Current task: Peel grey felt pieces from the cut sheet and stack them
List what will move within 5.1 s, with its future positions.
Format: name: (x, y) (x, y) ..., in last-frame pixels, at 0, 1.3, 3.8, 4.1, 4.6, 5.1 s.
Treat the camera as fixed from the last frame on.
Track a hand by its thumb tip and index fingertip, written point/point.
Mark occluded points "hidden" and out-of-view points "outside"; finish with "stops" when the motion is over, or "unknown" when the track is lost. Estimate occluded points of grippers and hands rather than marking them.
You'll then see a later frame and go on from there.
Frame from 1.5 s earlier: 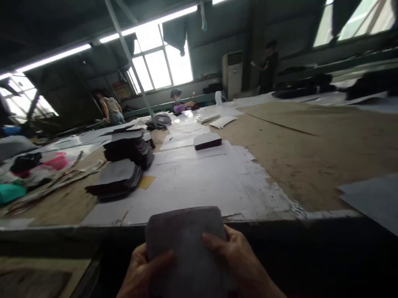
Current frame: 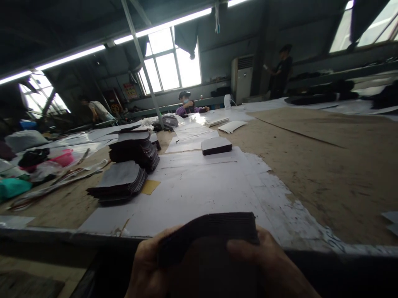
stack of grey felt pieces: (210, 255) (211, 187) (217, 242) (226, 204) (225, 206) (224, 191)
left hand: (191, 248)/(191, 239) (195, 181)/(195, 164) (203, 250)/(205, 242) (214, 193)/(212, 192) (213, 185)/(211, 182) (214, 179)/(213, 174)
right hand: (226, 238)/(216, 229) (241, 181)/(237, 165) (230, 240)/(233, 231) (236, 184)/(237, 178) (234, 188)/(237, 180) (233, 179)/(231, 169)

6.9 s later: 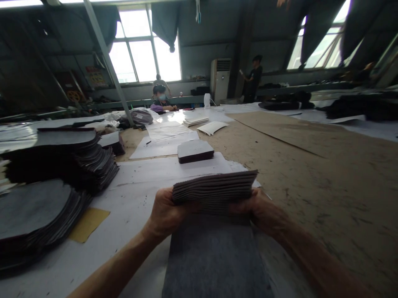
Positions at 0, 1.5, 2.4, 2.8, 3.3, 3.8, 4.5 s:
stack of grey felt pieces: (215, 230) (210, 232) (208, 252) (208, 251) (209, 228) (214, 227) hidden
left hand: (201, 207)/(197, 197) (198, 208)/(186, 186) (193, 222)/(192, 194) (193, 219)/(183, 183) (191, 203)/(194, 196) (187, 206)/(189, 188) unknown
right hand: (225, 207)/(219, 191) (218, 205)/(221, 183) (221, 225)/(220, 200) (223, 217)/(225, 204) (233, 194)/(219, 195) (232, 197)/(222, 195) unknown

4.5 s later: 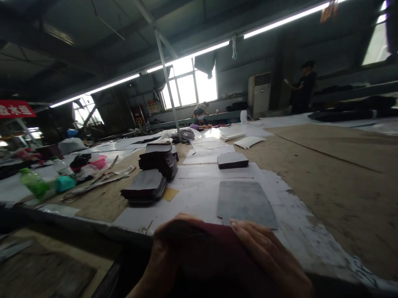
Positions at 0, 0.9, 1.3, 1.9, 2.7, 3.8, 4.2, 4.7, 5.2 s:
stack of grey felt pieces: (208, 261) outside outside (212, 293) (215, 283) (216, 268) (221, 238) (234, 232) (234, 230)
left hand: (198, 236)/(202, 224) (188, 268)/(196, 260) (190, 275)/(193, 261) (195, 270)/(192, 264) (201, 268)/(199, 266) (206, 263)/(201, 266) (214, 230)/(210, 230) (228, 220)/(225, 221) (227, 220)/(225, 219)
right hand: (242, 253)/(233, 229) outside/(232, 282) outside/(227, 274) (225, 279)/(222, 268) (228, 261)/(228, 264) (236, 254)/(235, 256) (244, 228)/(245, 234) (260, 226)/(264, 213) (250, 212)/(246, 198)

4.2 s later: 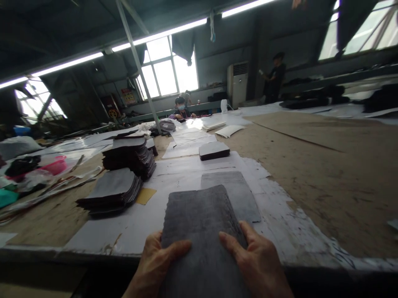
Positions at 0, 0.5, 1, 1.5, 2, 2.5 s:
stack of grey felt pieces: (200, 245) (216, 232) (215, 229) stops
left hand: (191, 239)/(187, 237) (208, 221)/(205, 221) (208, 221)/(205, 218) (207, 220)/(206, 218) (204, 216)/(203, 213) (205, 213)/(203, 212)
right hand: (225, 228)/(227, 233) (242, 220)/(246, 204) (231, 205)/(227, 190) (234, 204)/(226, 192) (231, 204)/(232, 208) (231, 204)/(236, 208)

